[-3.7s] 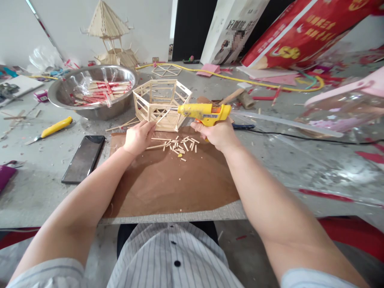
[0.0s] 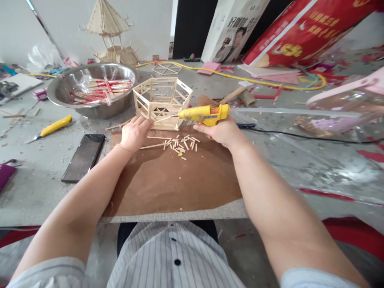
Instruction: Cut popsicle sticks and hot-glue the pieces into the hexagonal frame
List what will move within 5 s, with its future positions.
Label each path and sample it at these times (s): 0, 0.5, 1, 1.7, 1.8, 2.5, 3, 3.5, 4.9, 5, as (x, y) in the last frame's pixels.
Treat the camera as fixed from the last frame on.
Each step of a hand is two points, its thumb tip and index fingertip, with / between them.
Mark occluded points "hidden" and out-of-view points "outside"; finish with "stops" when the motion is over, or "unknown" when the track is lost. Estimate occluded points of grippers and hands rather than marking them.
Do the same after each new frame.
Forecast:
yellow hot glue gun: (207, 114) (207, 114) (207, 114) (208, 113) (208, 113) (208, 113) (207, 114) hidden (199, 120) (199, 120)
thin wooden stick: (160, 119) (161, 119) (160, 119) (159, 119) (159, 119) (160, 119) (146, 111) stops
left hand: (152, 125)/(152, 125) (153, 125)/(152, 125) (152, 124)/(151, 125) (152, 124)/(150, 124) (152, 124)/(150, 125) (152, 125)/(151, 126) (151, 121)/(148, 120) (151, 112)/(147, 119) stops

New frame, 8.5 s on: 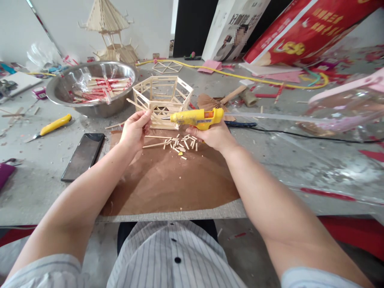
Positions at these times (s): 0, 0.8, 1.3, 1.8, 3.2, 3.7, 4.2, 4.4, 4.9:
yellow hot glue gun: (201, 118) (201, 118) (239, 91) hidden (231, 115) stops
thin wooden stick: (145, 110) (145, 110) (144, 111) (147, 116) hidden (155, 128) (155, 128) (156, 127) (158, 127)
left hand: (152, 110)/(149, 116) (152, 110)/(148, 117) (152, 111)/(147, 119) (157, 114)/(150, 123) (172, 143)/(167, 147) (138, 127)/(144, 122) (140, 131)/(148, 121) (140, 132)/(148, 121) (150, 128)/(153, 122)
right hand: (184, 131)/(189, 126) (184, 131)/(190, 127) (218, 102)/(221, 103) unknown

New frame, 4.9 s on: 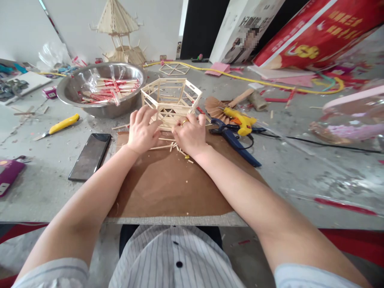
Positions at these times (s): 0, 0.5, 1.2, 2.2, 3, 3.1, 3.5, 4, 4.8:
left hand: (157, 129)/(160, 123) (166, 129)/(166, 126) stops
right hand: (175, 128)/(172, 132) (175, 129)/(174, 132) (191, 128)/(185, 128) (184, 132)/(184, 129) (183, 133)/(183, 130) (183, 133)/(183, 130) (182, 132)/(184, 129) (181, 133)/(185, 129) (179, 135)/(185, 129)

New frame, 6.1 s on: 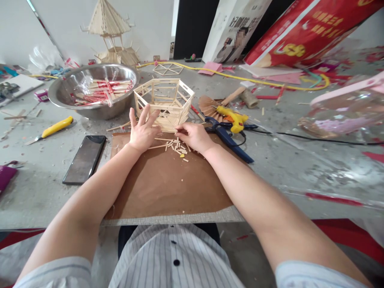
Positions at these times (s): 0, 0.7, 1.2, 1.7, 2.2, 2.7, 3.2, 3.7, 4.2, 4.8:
left hand: (159, 130)/(162, 129) (159, 131)/(161, 128) (138, 128)/(143, 127) (145, 132)/(148, 128) (150, 131)/(151, 123) (152, 131)/(153, 125) stops
right hand: (176, 135)/(174, 132) (176, 135)/(173, 131) (177, 137)/(173, 130) (167, 131)/(165, 133) (171, 128)/(168, 131) (173, 128)/(169, 132) (174, 129)/(170, 132) (173, 129)/(169, 131) (181, 124)/(175, 123) (184, 135)/(181, 127)

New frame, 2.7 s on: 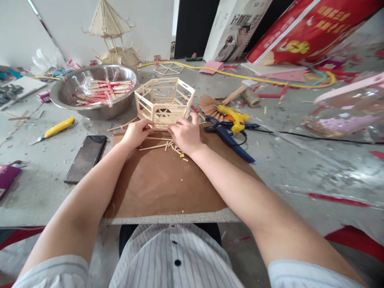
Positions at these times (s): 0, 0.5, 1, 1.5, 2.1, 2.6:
right hand: (172, 128)/(169, 131) (174, 129)/(170, 131) (173, 129)/(169, 131) (181, 123)/(175, 123) (184, 135)/(182, 127) (180, 133)/(180, 130)

